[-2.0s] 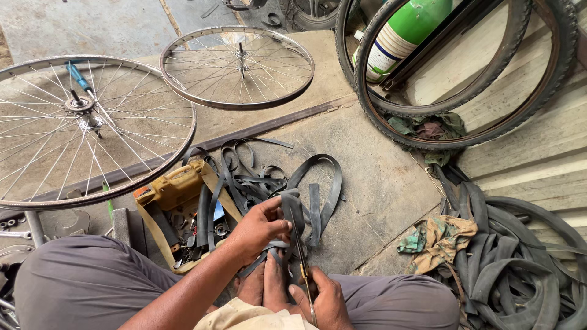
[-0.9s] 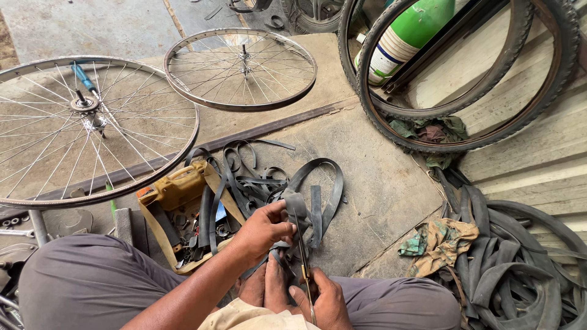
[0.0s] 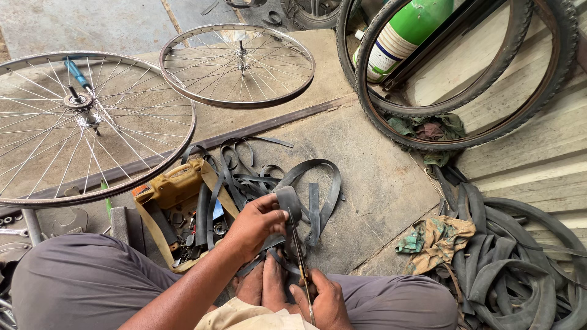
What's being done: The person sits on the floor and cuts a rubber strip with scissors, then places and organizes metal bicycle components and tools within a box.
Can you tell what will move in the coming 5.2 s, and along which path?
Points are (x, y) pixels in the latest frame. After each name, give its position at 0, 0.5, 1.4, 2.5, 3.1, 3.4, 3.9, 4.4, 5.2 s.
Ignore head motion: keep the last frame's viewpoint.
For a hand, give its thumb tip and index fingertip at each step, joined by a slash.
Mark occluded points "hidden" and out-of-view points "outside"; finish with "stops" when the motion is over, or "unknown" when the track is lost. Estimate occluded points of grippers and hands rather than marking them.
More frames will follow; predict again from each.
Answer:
left hand: (286, 215)/(293, 199) (289, 224)/(297, 201) (294, 231)/(303, 204) (289, 223)/(297, 200) (295, 228)/(298, 204) (291, 220)/(295, 194) (291, 223)/(299, 200) (294, 228)/(301, 201) (290, 217)/(298, 200)

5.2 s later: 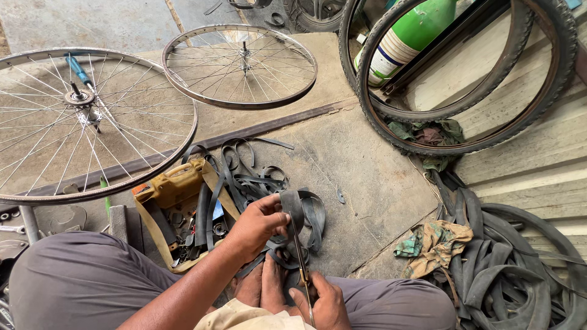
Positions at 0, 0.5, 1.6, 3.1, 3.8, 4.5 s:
left hand: (289, 218)/(297, 202) (289, 218)/(297, 202) (292, 223)/(300, 210) (287, 223)/(296, 212) (292, 232)/(301, 213) (288, 227)/(297, 206)

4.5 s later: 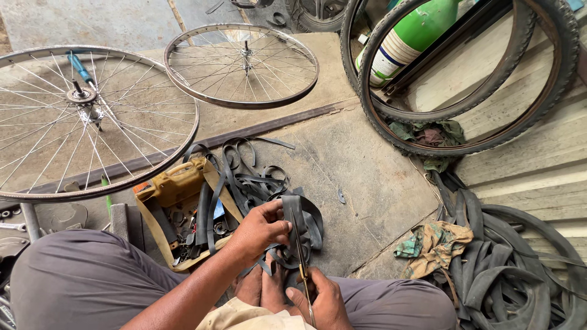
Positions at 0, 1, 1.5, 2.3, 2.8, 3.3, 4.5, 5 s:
left hand: (289, 226)/(298, 206) (291, 229)/(297, 203) (295, 231)/(302, 203) (290, 223)/(294, 193) (292, 228)/(294, 193) (289, 224)/(294, 195) stops

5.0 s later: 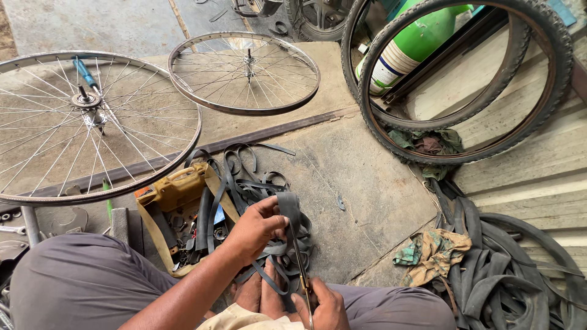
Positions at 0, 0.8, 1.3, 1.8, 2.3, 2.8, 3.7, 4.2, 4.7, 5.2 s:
long dark gray rubber strip: (289, 208) (299, 217) (292, 211) (290, 211) (291, 214) (293, 217) (289, 216) (289, 217) (292, 219) (293, 221)
left hand: (287, 221)/(295, 203) (297, 237)/(305, 215) (289, 226)/(297, 209) (289, 223)/(296, 205) (288, 229)/(296, 210) (289, 235)/(299, 215) (285, 228)/(294, 214) (288, 230)/(295, 215) (290, 236)/(298, 223) (291, 238)/(299, 228)

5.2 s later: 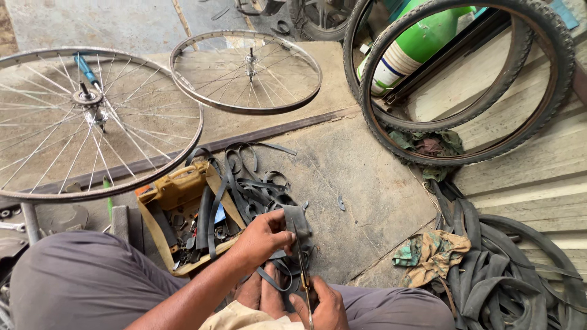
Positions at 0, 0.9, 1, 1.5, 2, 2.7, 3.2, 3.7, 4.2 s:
left hand: (293, 238)/(302, 228) (287, 226)/(296, 217) (288, 224)/(295, 219) (287, 226)/(296, 217) (294, 237)/(302, 224) (289, 226)/(297, 218) (289, 232)/(297, 222) (290, 236)/(299, 224) (291, 240)/(299, 226)

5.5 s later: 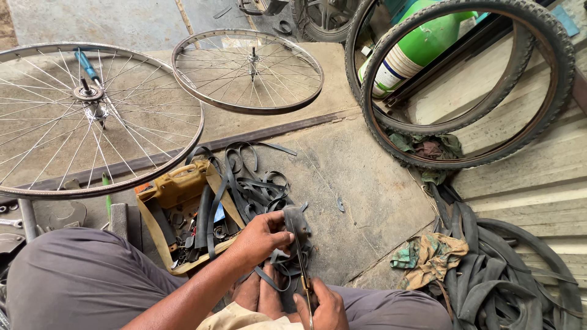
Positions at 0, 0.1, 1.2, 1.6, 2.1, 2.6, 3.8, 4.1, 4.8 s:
long dark gray rubber strip: (295, 222) (294, 223) (293, 218) (294, 212) (291, 209) (295, 216) (294, 209) (299, 213) (298, 213)
left hand: (293, 237)/(300, 229) (290, 233)/(298, 225) (289, 235)/(298, 222) (292, 237)/(301, 226) (285, 227)/(285, 219) (292, 233)/(289, 225) (290, 216)/(287, 222) (297, 227)/(292, 234) (295, 228)/(295, 231)

